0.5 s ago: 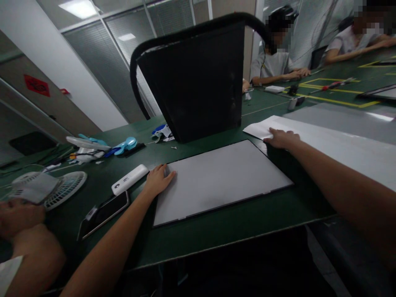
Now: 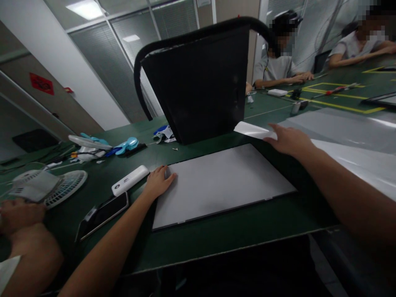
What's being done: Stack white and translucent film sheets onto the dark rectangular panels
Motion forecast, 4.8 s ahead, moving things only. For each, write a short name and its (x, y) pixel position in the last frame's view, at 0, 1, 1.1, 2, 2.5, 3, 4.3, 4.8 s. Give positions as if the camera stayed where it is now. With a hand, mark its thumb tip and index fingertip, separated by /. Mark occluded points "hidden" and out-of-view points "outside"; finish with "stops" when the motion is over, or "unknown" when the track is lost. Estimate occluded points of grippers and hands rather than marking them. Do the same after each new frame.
white film sheet: hidden hidden (237, 177) (220, 182) stops
translucent film sheet: (350, 130) (350, 130) (350, 130) (350, 130) (352, 133) hidden (290, 153) (237, 170)
left hand: (174, 173)/(167, 167) (173, 172)/(166, 166) (173, 172)/(166, 167) (170, 173)/(166, 167) (169, 173)/(168, 167) (169, 173)/(169, 167) (166, 169)/(165, 167) (165, 167)/(166, 167)

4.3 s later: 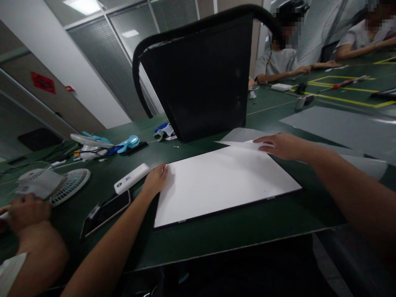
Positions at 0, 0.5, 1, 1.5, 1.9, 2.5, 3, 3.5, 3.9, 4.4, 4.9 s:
black-framed gray panel: (227, 209) (227, 209) (227, 209) (227, 209) (227, 209) (227, 209) (227, 209) (228, 204) (228, 202) (228, 202) (228, 198)
white film sheet: (222, 181) (222, 181) (222, 181) (222, 181) (222, 181) (222, 181) (223, 181) (225, 177) (225, 175) stops
translucent film sheet: (297, 151) (239, 170) (236, 173) (225, 179) (223, 181) (223, 181) (223, 181) (225, 177) (225, 175) stops
left hand: (167, 167)/(166, 165) (166, 165)/(167, 165) (170, 168)/(166, 165) (171, 169)/(166, 165) (171, 170)/(166, 165) (166, 170)/(160, 179) (162, 174)/(164, 179) (168, 174)/(170, 172) (172, 174)/(170, 168) (170, 174)/(170, 169) (172, 171)/(171, 167)
right hand: (260, 148)/(254, 144) (247, 179)/(234, 170) (266, 143)/(269, 136) (256, 149)/(255, 143) (254, 148)/(253, 142) (257, 145)/(258, 141) (258, 142)/(262, 142) (261, 137)/(264, 140) (264, 135)/(264, 137) unknown

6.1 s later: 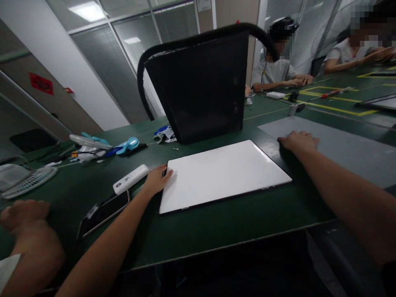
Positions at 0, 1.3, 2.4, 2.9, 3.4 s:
translucent film sheet: (335, 147) (339, 147) (341, 146) (334, 146) (300, 119)
right hand: (279, 137)/(294, 135) (279, 138)/(293, 135) (277, 136)/(301, 134) (277, 138)/(291, 135) (293, 120)/(305, 114)

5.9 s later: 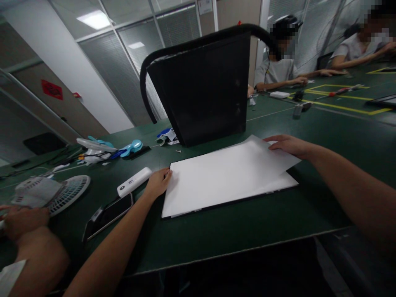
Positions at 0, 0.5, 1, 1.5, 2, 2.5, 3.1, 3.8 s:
right hand: (269, 148)/(264, 143) (266, 150)/(261, 142) (266, 141)/(259, 128) (260, 150)/(257, 148) (259, 155)/(259, 147) (260, 156)/(259, 151) (259, 154)/(262, 153) (262, 152)/(261, 149)

